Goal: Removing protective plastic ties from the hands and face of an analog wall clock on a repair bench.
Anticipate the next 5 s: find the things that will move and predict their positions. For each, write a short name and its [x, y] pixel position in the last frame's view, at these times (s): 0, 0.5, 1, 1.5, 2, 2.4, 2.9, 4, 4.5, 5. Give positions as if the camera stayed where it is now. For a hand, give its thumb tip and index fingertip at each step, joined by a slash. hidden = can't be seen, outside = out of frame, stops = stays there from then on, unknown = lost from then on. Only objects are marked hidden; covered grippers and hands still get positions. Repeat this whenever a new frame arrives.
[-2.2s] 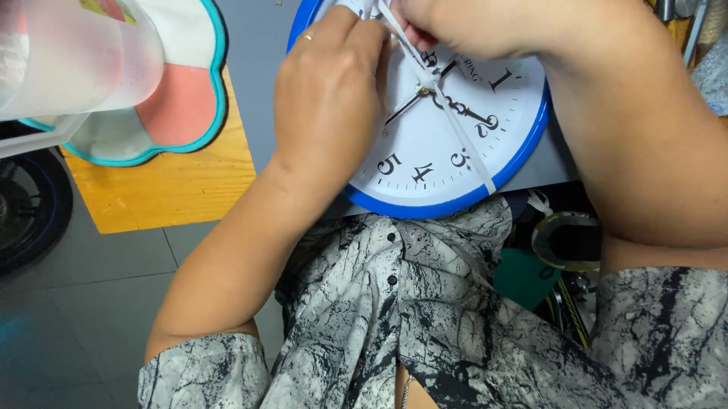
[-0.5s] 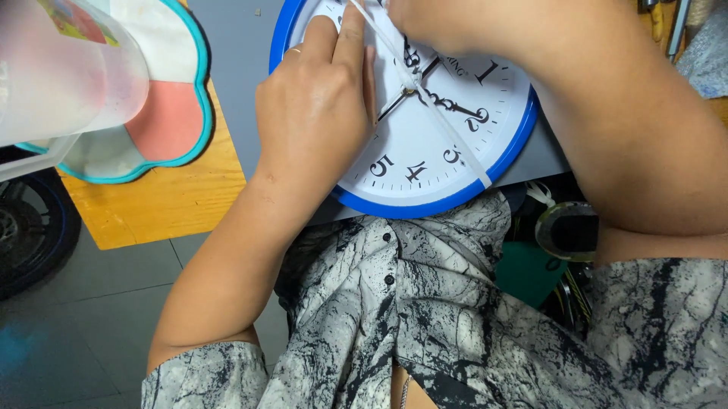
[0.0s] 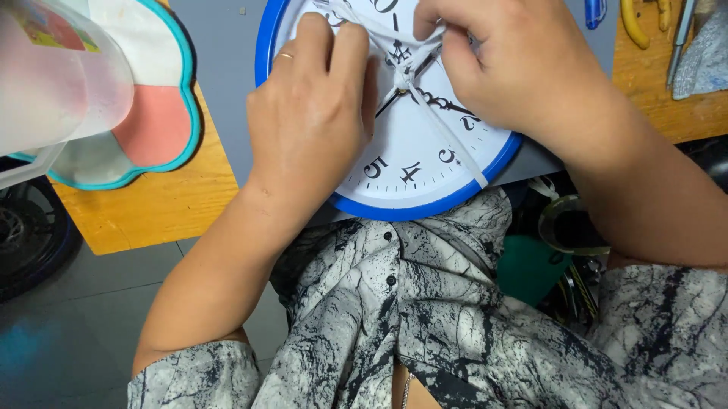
blue-rimmed wall clock: [396, 89] [395, 91] [402, 82] [403, 60] [401, 55] [406, 61] [400, 67] [399, 83] [403, 78] [398, 73]
white tie strap: [404, 75] [410, 76] [424, 57] [432, 39] [433, 38] [434, 55] [435, 61] [438, 94] [427, 94] [411, 75]
left hand: [368, 56]/[345, 65] [427, 102]/[407, 53] [428, 90]/[399, 48] [444, 69]/[413, 33] [412, 56]/[423, 29] [407, 66]/[431, 42] [404, 79]/[406, 63] [411, 83]/[395, 87] [402, 83]/[421, 83] [369, 136]/[366, 133]
right hand: [459, 26]/[434, 33] [448, 16]/[456, 7] [467, 32]/outside [480, 33]/[445, 10] [477, 38]/[465, 46] [480, 66]/[464, 79] [470, 105]/[462, 131] [494, 58]/[489, 91] [487, 60]/[479, 85] [458, 78]/[464, 54]

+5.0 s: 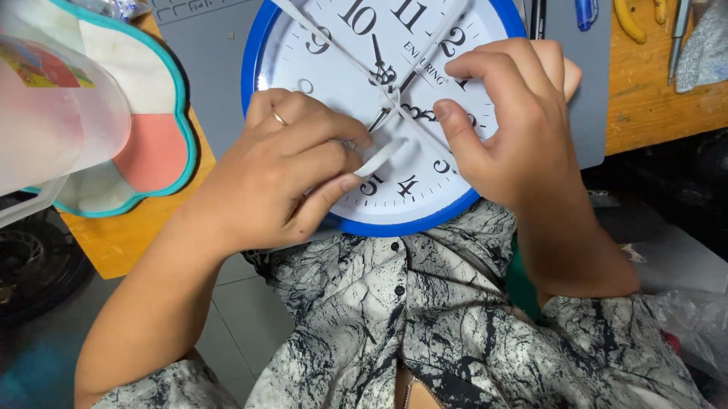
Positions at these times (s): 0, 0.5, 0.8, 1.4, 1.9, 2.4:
white tie strap: [394, 107] [383, 98] [384, 95] [365, 102] [359, 108] [373, 108]
left hand: [353, 169]/[351, 164] [310, 69]/[293, 89] [319, 73]/[292, 94] [315, 68]/[287, 100] [321, 67]/[293, 94] [323, 66]/[302, 82]
right hand: [446, 102]/[452, 77] [450, 89]/[457, 64] [403, 100]/[407, 90] [370, 116]/[370, 101] [379, 112]/[383, 101] [419, 117]/[398, 90]

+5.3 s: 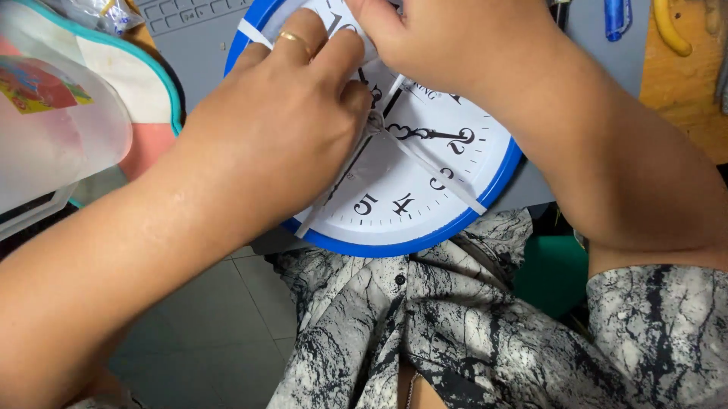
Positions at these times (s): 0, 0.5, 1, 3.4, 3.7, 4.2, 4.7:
blue-rimmed wall clock: [373, 123] [370, 118] [392, 124] stops
white tie strap: [377, 120] [393, 124] [410, 128] [426, 122] [473, 153] [410, 115] [403, 126]
left hand: [340, 106]/[323, 117] [342, 134]/[317, 139] [454, 70]/[433, 62] [404, 134]/[367, 146] [433, 137]/[426, 154] [405, 182]/[422, 135] [418, 156]/[415, 197]

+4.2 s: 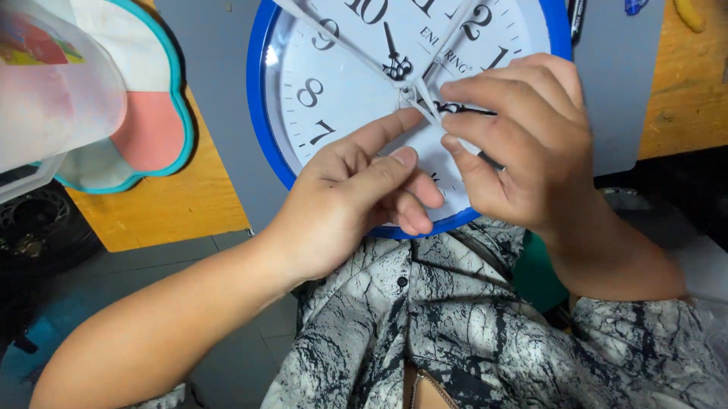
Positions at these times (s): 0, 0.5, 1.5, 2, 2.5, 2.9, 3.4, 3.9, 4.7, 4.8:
blue-rimmed wall clock: [407, 89] [407, 89] [392, 87] [393, 90] [394, 89] [396, 88] [399, 97] [393, 103] [405, 84] [405, 84]
white tie strap: [414, 91] [408, 101] [395, 89] [395, 95] [394, 95] [395, 95] [391, 103] [391, 101] [386, 88] [383, 86]
left hand: [410, 157]/[423, 117] [423, 131]/[420, 174] [383, 132]/[376, 152] [410, 132]/[380, 133] [441, 166]/[393, 110] [466, 183]/[398, 113] [418, 181]/[396, 118] [397, 146]/[370, 120] [361, 122]/[342, 109] [338, 101]/[339, 88]
right hand: [449, 134]/[449, 126] [425, 157]/[432, 167] [427, 113]/[428, 109] [418, 100]/[408, 111] [421, 111]/[404, 96] [421, 107]/[421, 116] [403, 104]/[445, 106] [432, 54]/[450, 55] [418, 84]/[431, 97] [409, 88]/[425, 107]

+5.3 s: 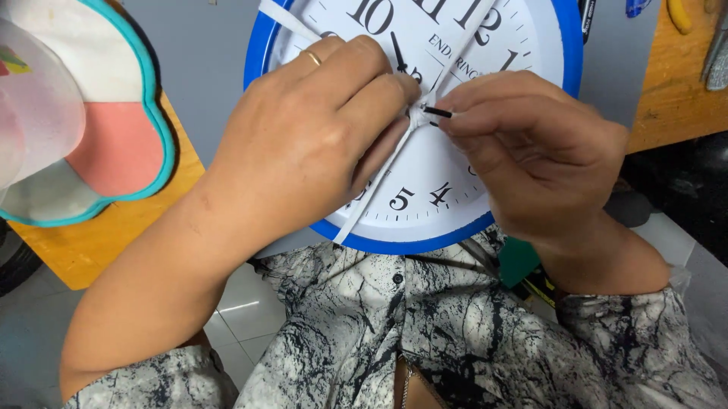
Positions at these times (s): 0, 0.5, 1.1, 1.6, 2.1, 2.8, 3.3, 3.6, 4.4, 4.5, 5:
blue-rimmed wall clock: [412, 99] [412, 99] [412, 99] [412, 99] [412, 99] [412, 99] [412, 99] [412, 99] [412, 99] [421, 88] [421, 82]
white tie strap: [417, 114] [429, 103] [435, 96] [441, 106] [459, 107] [478, 99] [483, 96] [481, 95] [450, 100] [447, 100] [427, 103]
left hand: [410, 107]/[404, 90] [428, 117]/[426, 78] [414, 103]/[404, 99] [394, 93]/[395, 112] [441, 110]/[409, 122] [454, 94]/[419, 130] [469, 108]/[426, 138] [475, 114]/[435, 122] [432, 124]/[413, 97] [441, 139]/[406, 108] [425, 115]/[398, 136]
right hand: [457, 126]/[456, 125] [466, 117]/[509, 129] [470, 124]/[463, 111] [466, 120]/[469, 118] [470, 118]/[473, 119] [504, 115]/[484, 105] [509, 117]/[489, 109] [509, 108]/[486, 101] [471, 105]/[473, 112] [466, 105]/[469, 115] [451, 114]/[453, 118]

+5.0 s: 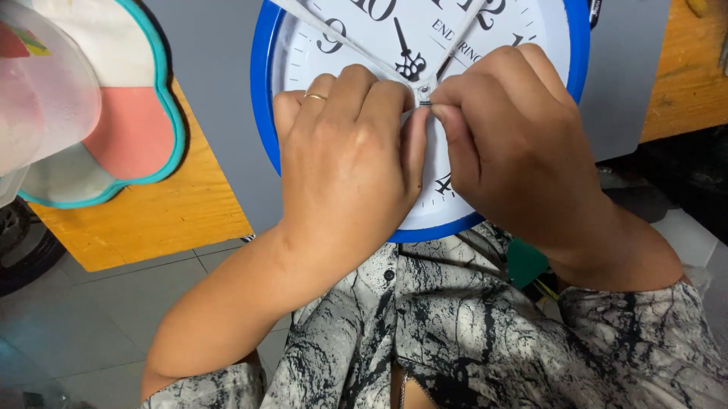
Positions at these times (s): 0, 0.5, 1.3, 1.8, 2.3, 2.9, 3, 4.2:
blue-rimmed wall clock: [419, 86] [413, 86] [409, 85] [405, 85] [404, 93] [407, 102] [411, 98] [411, 97]
white tie strap: [422, 94] [407, 103] [401, 104] [393, 96] [398, 109] [388, 112] [392, 108] [410, 112]
left hand: [419, 106]/[393, 126] [397, 117]/[381, 140] [394, 118]/[384, 139] [350, 125]/[347, 108] [354, 110]/[357, 108] [341, 92]/[340, 116] [352, 98]/[347, 113] [375, 84]/[368, 113]
right hand: [444, 104]/[446, 111] [431, 121]/[427, 120] [427, 104]/[439, 118] [406, 109]/[424, 115] [409, 119]/[428, 122] [416, 111]/[443, 130] [411, 109]/[441, 132] [412, 125]/[430, 107]

